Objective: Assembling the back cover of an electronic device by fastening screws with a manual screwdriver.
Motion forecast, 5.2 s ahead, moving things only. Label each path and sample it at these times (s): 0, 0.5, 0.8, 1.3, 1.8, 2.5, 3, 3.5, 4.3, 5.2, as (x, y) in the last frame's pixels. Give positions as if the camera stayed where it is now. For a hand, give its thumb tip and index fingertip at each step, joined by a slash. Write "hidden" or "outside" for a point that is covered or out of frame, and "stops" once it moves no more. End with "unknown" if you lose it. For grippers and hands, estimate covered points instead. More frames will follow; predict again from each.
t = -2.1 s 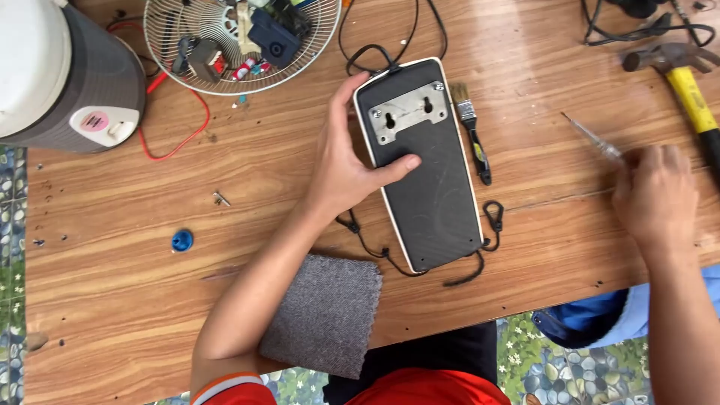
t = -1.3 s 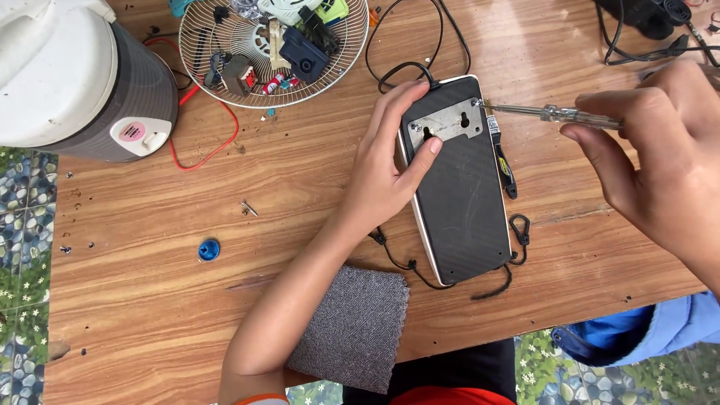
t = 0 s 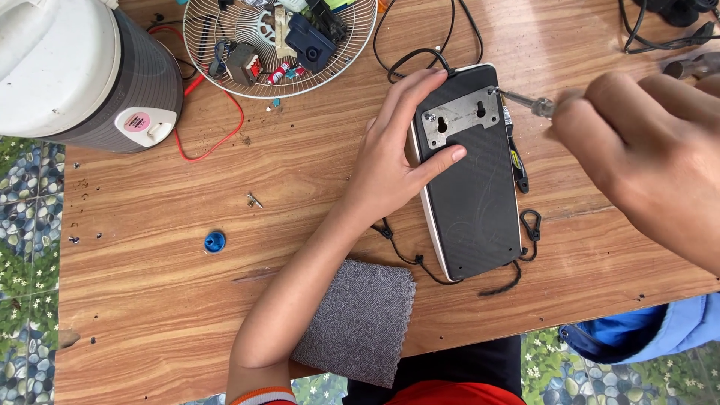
clear-handled tester screwdriver: (542, 107) (550, 109) (567, 92) (556, 104) (549, 92) (553, 102) (551, 88) (548, 104) (543, 94) (564, 79)
right hand: (571, 115)/(594, 118) (586, 120)/(586, 102) (604, 106)/(605, 65) (560, 120)/(619, 117) (578, 88)/(594, 74) (588, 107)/(589, 90) (558, 77)/(617, 90) (543, 114)/(583, 71) (573, 90)/(595, 89) (537, 60)/(579, 65)

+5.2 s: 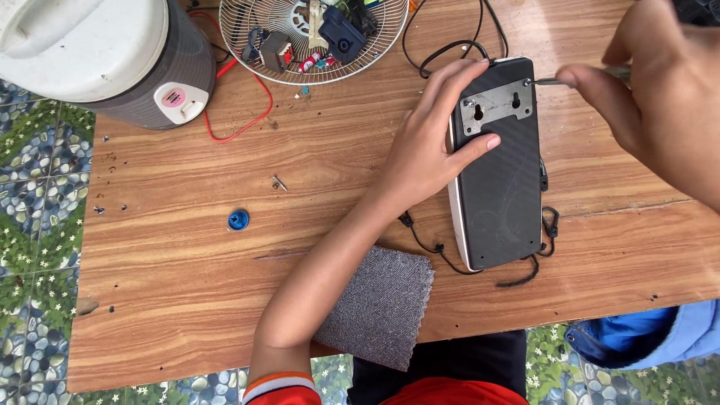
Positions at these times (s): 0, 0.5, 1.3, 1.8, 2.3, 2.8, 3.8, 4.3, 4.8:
clear-handled tester screwdriver: (602, 74) (582, 82) (585, 74) (581, 72) (567, 73) (582, 63) (569, 75) (563, 84) (563, 86)
right hand: (575, 55)/(619, 61) (613, 83)/(614, 63) (583, 66)/(631, 69) (578, 59)/(624, 40) (596, 61)/(608, 52) (581, 57)/(624, 52) (591, 63)/(608, 52) (629, 81)/(596, 65) (610, 73)/(627, 78)

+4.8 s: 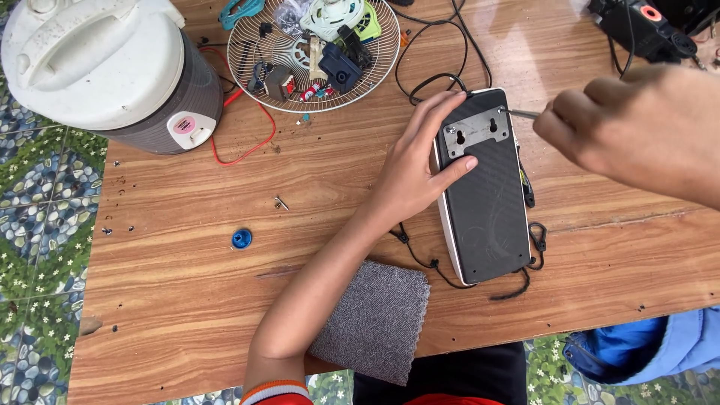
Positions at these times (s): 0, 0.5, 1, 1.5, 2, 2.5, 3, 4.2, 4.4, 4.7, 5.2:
clear-handled tester screwdriver: (529, 115) (528, 121) (544, 119) (524, 128) (538, 116) (539, 119) (532, 119) (548, 116) (539, 115) (498, 133) (501, 135)
right hand: (567, 103)/(582, 108) (573, 112)/(581, 129) (557, 109)/(585, 114) (560, 119)/(576, 115) (579, 111)/(581, 106) (588, 113)/(580, 116) (590, 118)/(572, 116) (560, 110)/(580, 107) (571, 100)/(584, 98) (518, 129)/(547, 126) (523, 131)/(541, 133)

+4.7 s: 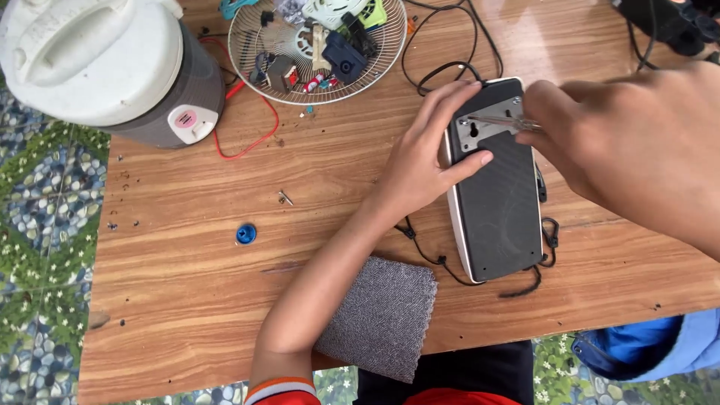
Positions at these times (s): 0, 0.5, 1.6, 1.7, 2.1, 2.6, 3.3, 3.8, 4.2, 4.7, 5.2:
clear-handled tester screwdriver: (515, 123) (519, 125) (498, 129) (496, 131) (508, 132) (521, 120) (529, 124) (520, 113) (510, 133) (504, 129) (513, 126)
right hand: (538, 118)/(570, 114) (543, 120)/(563, 122) (534, 143)/(535, 105) (559, 143)/(537, 135) (519, 157)/(551, 136) (556, 143)/(535, 95) (544, 129)/(567, 115) (535, 93)/(567, 103) (525, 151)/(564, 150) (526, 132)/(553, 128) (546, 129)/(561, 124)

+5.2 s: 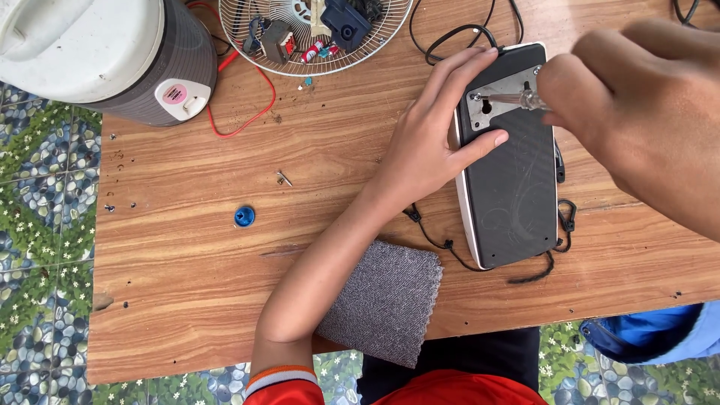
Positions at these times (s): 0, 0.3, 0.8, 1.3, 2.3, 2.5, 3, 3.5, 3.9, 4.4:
clear-handled tester screwdriver: (524, 100) (507, 103) (523, 103) (528, 100) (512, 110) (512, 108) (509, 104) (510, 95) (519, 101) (522, 96)
right hand: (564, 103)/(581, 97) (560, 103)/(566, 101) (551, 105)/(585, 117) (548, 105)/(578, 70) (557, 119)/(576, 122) (564, 97)/(582, 130) (561, 98)/(562, 109) (558, 81)/(587, 48) (535, 85)/(584, 82) (530, 79)/(576, 79)

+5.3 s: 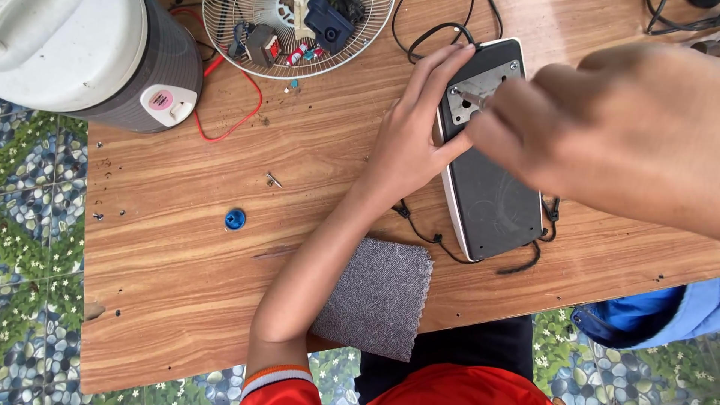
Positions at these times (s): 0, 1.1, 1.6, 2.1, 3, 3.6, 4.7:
clear-handled tester screwdriver: (478, 101) (475, 108) (469, 103) (470, 102) (499, 95) (537, 92) (640, 51)
left hand: (488, 134)/(471, 51) (477, 139)/(470, 54) (480, 139)/(471, 53) (486, 154)/(475, 55) (493, 149)/(472, 53) stops
right hand: (527, 84)/(539, 108) (527, 99)/(538, 120) (530, 109)/(530, 121) (527, 107)/(528, 117) (509, 88)/(538, 72) (518, 91)/(538, 82) (578, 75)/(629, 37)

